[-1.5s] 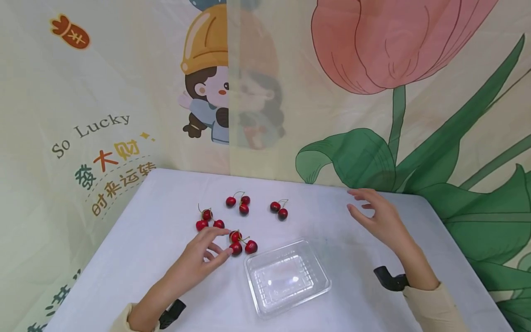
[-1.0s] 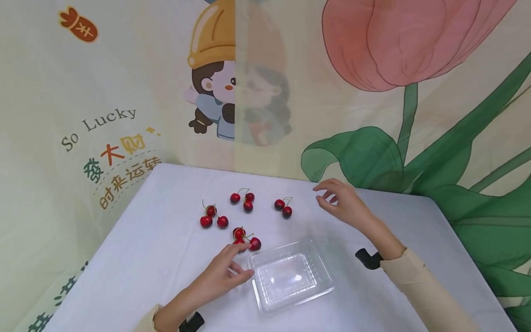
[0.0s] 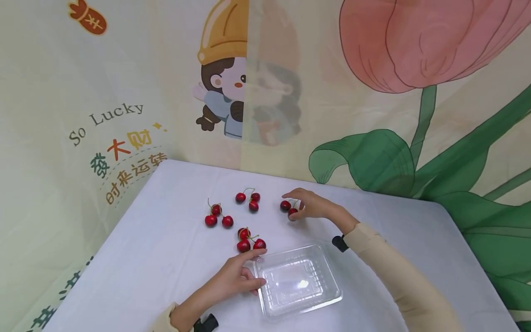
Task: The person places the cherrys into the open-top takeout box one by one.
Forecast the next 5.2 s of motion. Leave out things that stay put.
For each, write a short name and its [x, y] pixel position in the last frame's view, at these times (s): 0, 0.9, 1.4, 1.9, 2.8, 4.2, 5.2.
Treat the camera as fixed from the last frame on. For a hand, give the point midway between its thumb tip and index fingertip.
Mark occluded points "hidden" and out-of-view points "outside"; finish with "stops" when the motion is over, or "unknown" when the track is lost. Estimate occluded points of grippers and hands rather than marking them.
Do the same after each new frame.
bunch of two red cherries: [290, 209] [291, 208] [304, 194] [299, 212] [284, 288] [286, 296] [285, 306]
right hand: [284, 208] [283, 212] [294, 198] [287, 217] [274, 296] [277, 297] [275, 227]

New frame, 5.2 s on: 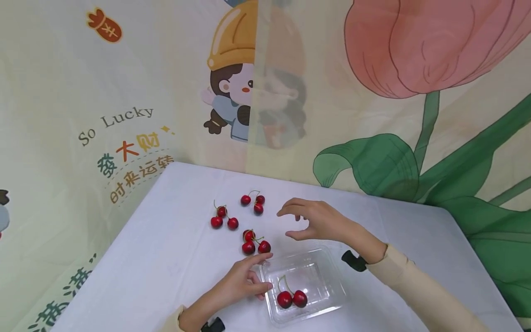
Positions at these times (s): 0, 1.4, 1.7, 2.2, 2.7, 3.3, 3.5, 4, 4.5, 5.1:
bunch of three red cherries: [255, 203] [253, 203] [252, 203] [253, 205] [254, 204] [255, 206] [256, 206] [262, 202] [267, 192] [273, 192]
right hand: [280, 228] [247, 206] [249, 208] [250, 211] [252, 212] [253, 214] [253, 215] [260, 209] [265, 201] [271, 199]

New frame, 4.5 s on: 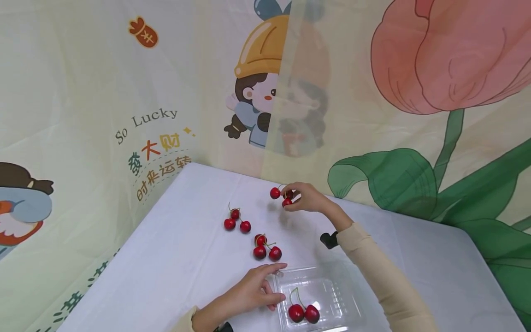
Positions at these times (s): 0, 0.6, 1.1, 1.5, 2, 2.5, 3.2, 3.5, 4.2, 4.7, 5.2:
bunch of three red cherries: [284, 196] [290, 196] [297, 209] [312, 237] [320, 278] [313, 290] [309, 294] stops
right hand: [281, 204] [288, 203] [297, 217] [312, 249] [320, 290] [311, 304] [307, 310] [309, 310] [315, 293] [320, 265] [306, 237]

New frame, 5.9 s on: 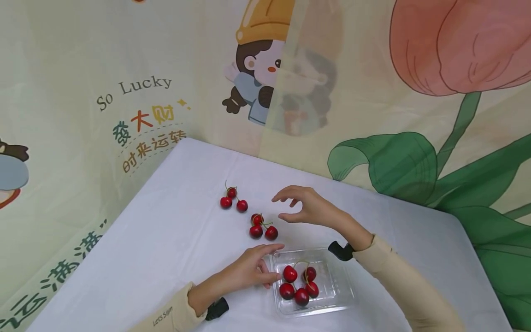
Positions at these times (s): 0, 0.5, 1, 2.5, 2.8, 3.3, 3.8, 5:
bunch of three red cherries: [261, 229] [261, 229] [261, 229] [278, 221] [284, 216] [306, 213] [330, 226] [328, 278]
right hand: [275, 212] [267, 225] [267, 228] [283, 214] [290, 208] [318, 205] [344, 223] [340, 280]

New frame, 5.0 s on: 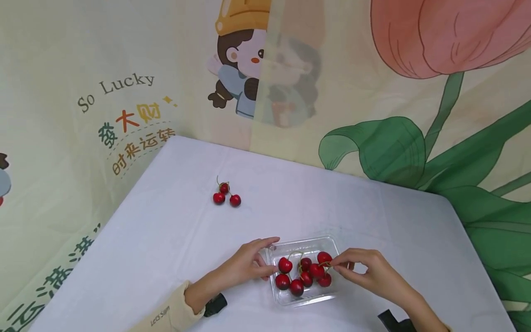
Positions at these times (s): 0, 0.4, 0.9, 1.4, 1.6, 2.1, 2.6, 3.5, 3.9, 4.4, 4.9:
right hand: [332, 271] [330, 261] [327, 259] [328, 255] [331, 249] [330, 212] [286, 189] [229, 183] [215, 194] [211, 202] [213, 201]

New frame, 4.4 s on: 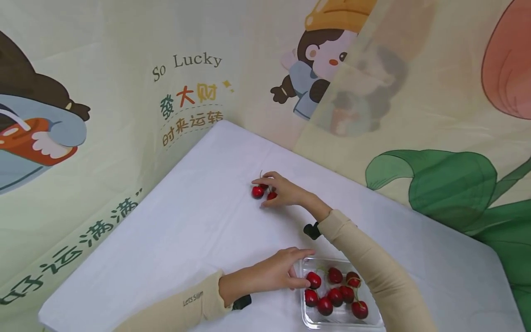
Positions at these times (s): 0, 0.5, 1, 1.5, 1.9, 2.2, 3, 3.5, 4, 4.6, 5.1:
bunch of three red cherries: [265, 192] [264, 191] [271, 190] [286, 183] [302, 185] [320, 194] [350, 237] [341, 285] [336, 287] stops
right hand: [255, 195] [256, 194] [263, 193] [279, 187] [294, 189] [313, 198] [346, 247] [336, 296] [330, 299] stops

